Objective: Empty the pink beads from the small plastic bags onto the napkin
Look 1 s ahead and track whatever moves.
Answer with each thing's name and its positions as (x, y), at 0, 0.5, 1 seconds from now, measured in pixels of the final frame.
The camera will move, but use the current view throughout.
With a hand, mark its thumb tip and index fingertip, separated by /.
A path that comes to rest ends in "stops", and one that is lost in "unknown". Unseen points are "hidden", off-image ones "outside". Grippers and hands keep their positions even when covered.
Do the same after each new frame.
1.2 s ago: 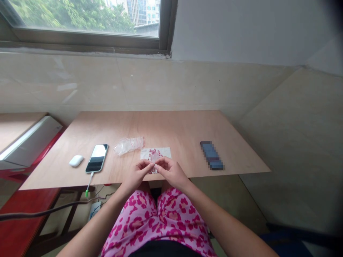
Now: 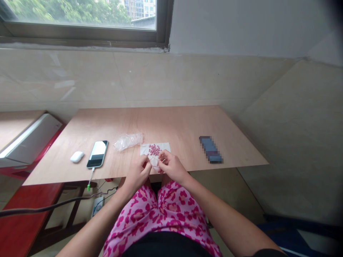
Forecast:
small clear plastic bag: (154, 162) (151, 164) (150, 171)
left hand: (151, 163)/(150, 167) (159, 166)/(156, 153) (157, 161)/(161, 161)

